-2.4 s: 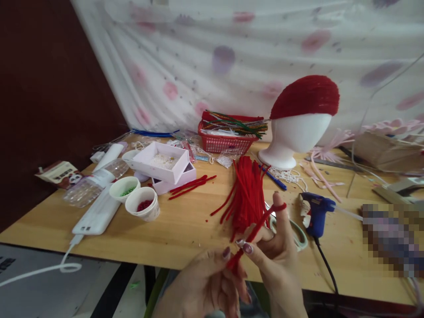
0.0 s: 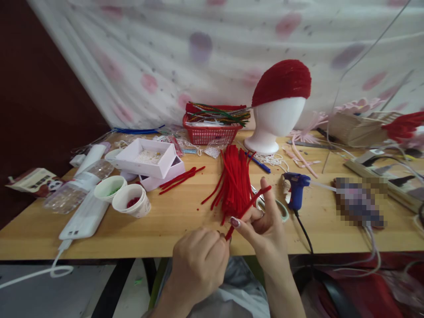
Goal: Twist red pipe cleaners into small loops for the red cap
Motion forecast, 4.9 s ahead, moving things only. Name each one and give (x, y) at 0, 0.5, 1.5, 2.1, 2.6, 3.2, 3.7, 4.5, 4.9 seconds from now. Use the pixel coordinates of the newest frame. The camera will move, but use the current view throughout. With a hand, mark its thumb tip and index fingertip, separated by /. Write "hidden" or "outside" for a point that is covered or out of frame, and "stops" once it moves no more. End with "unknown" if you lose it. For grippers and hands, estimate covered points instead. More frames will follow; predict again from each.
red pipe cleaner: (245, 209) (243, 216) (243, 209) (237, 218) (248, 207) (236, 213) (255, 221) (245, 218) (255, 219)
left hand: (227, 241)/(227, 259) (217, 242)/(231, 261) (219, 229)/(227, 256) (207, 245)/(207, 269) (201, 226)/(208, 233) (241, 212)/(241, 237) (249, 239)/(262, 266) (239, 226)/(246, 227) (248, 233)/(249, 254)
right hand: (234, 217)/(262, 180) (235, 223)/(261, 178) (232, 215)/(265, 176) (343, 216)/(252, 182) (273, 194)/(269, 173) (252, 200)/(238, 200) (277, 187)/(272, 189) (257, 203)/(263, 188) (268, 197)/(270, 191)

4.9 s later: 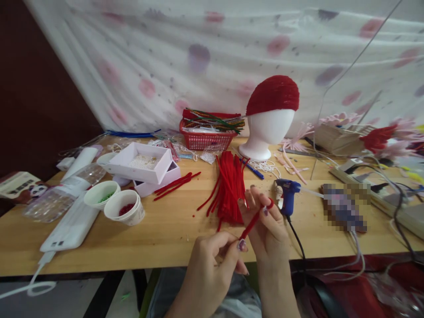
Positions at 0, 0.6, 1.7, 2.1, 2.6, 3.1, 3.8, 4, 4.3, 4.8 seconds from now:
red pipe cleaner: (250, 226) (216, 248) (196, 177) (190, 176) (190, 175) (203, 195) (230, 214) (232, 217) (234, 221) (238, 223)
left hand: (244, 240)/(245, 262) (228, 233)/(224, 230) (194, 171)/(196, 166) (191, 178)/(188, 173) (192, 179)/(188, 173) (211, 197)/(216, 196) (226, 216)/(235, 215) (226, 218)/(234, 219) (231, 223)/(237, 227) (233, 227)/(242, 236)
right hand: (263, 204)/(265, 198) (235, 214)/(206, 219) (266, 218)/(254, 222) (257, 214)/(253, 218) (246, 214)/(243, 217) (246, 208)/(238, 207) (237, 212)/(234, 205) (240, 213)/(237, 216) (244, 216)/(234, 212) (245, 217)/(236, 220)

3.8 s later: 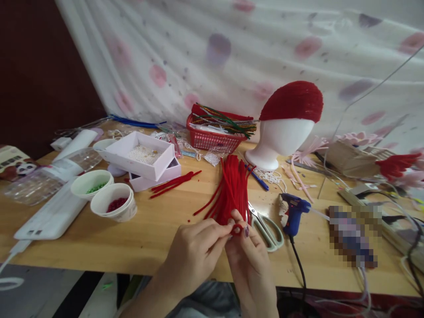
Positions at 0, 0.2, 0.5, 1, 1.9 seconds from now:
red pipe cleaner: (232, 230) (235, 234) (236, 240) (241, 244) (191, 192)
left hand: (227, 231)/(237, 232) (227, 234)/(237, 237) (232, 241)/(239, 249) (235, 248)/(245, 261) (192, 192)/(198, 189)
right hand: (240, 229)/(236, 219) (244, 232)/(239, 233) (250, 236)/(237, 229) (250, 237)/(238, 239) (255, 217)/(255, 223)

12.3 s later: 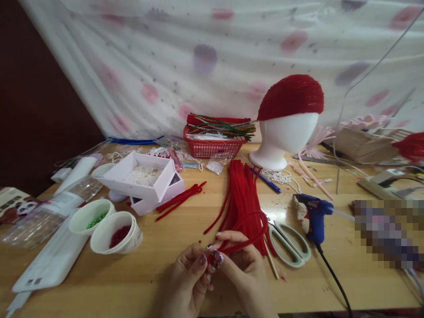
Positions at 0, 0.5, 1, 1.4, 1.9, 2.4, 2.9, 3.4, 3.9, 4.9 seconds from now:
red pipe cleaner: (245, 242) (244, 246) (249, 251) (247, 250) (245, 255) (258, 278) (257, 255) (256, 259) (258, 261) (249, 253)
left hand: (208, 255)/(205, 263) (214, 271)/(208, 274) (209, 262)/(206, 274) (209, 263)/(212, 269) (203, 263)/(207, 266) (207, 257)/(205, 271) (216, 257)/(212, 277) (217, 259)/(212, 278) (209, 260)/(218, 287) (247, 251)/(250, 265)
right hand: (216, 253)/(218, 237) (217, 259)/(217, 253) (217, 262)/(217, 257) (222, 261)/(219, 252) (217, 260)/(213, 256) (215, 272)/(211, 260) (292, 249)/(285, 226) (293, 249)/(290, 232) (291, 241)/(294, 229) (284, 251)/(242, 227)

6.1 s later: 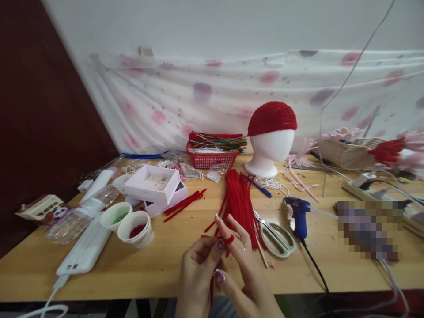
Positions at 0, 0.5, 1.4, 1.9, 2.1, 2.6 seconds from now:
red pipe cleaner: (224, 245) (206, 264) (242, 264) (230, 241) (229, 251) (232, 241)
left hand: (224, 241)/(222, 247) (216, 253)/(221, 255) (244, 254)/(242, 260) (232, 236)/(231, 241) (231, 233)/(234, 246) (241, 242)/(235, 242)
right hand: (216, 268)/(218, 222) (251, 273)/(219, 230) (275, 232)/(227, 228) (280, 250)/(235, 216) (284, 248)/(235, 215) (288, 252)/(234, 217)

